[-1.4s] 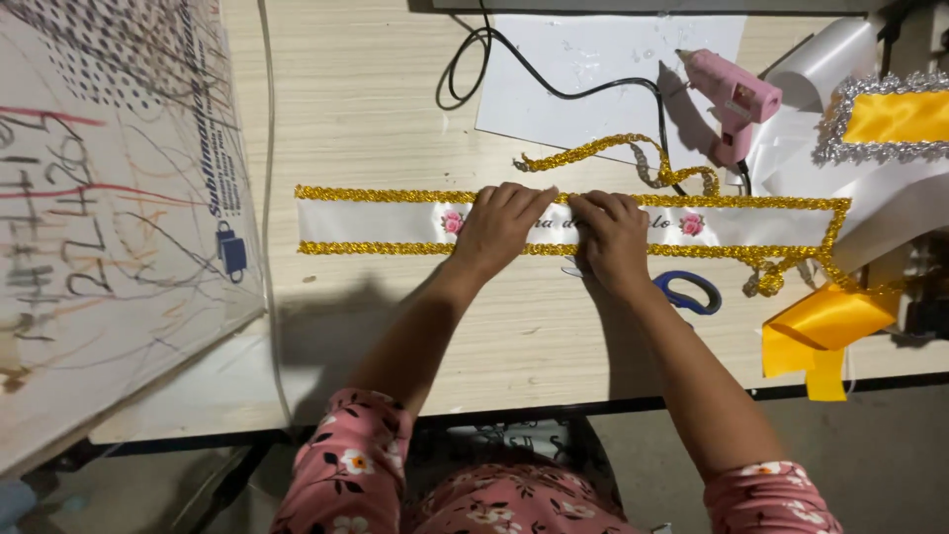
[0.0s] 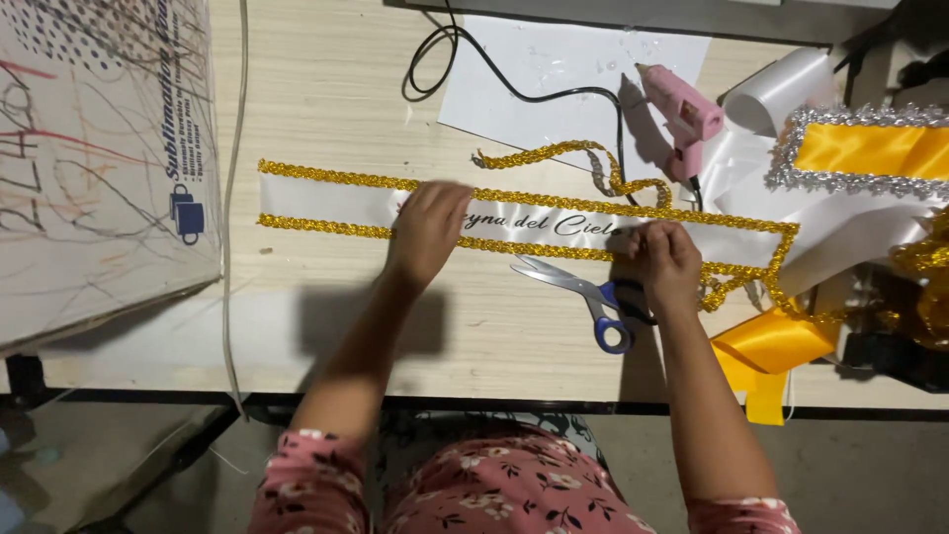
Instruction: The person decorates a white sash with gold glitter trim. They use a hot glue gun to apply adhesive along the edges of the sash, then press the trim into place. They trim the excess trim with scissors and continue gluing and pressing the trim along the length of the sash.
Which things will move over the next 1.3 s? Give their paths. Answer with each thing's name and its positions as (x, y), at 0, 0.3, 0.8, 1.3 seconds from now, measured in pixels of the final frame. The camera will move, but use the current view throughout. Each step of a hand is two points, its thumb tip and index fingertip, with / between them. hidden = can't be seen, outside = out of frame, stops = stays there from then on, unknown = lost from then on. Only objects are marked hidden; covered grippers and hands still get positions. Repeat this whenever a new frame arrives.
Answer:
pink hot glue gun: (684, 110) (684, 110) (701, 97) (772, 90)
left hand: (467, 201)/(468, 192) (489, 241)/(491, 225) (507, 210)/(515, 204) (512, 194)/(515, 197)
right hand: (652, 228)/(643, 235) (682, 241)/(668, 251) (686, 128)/(701, 111) (738, 125)/(779, 98)

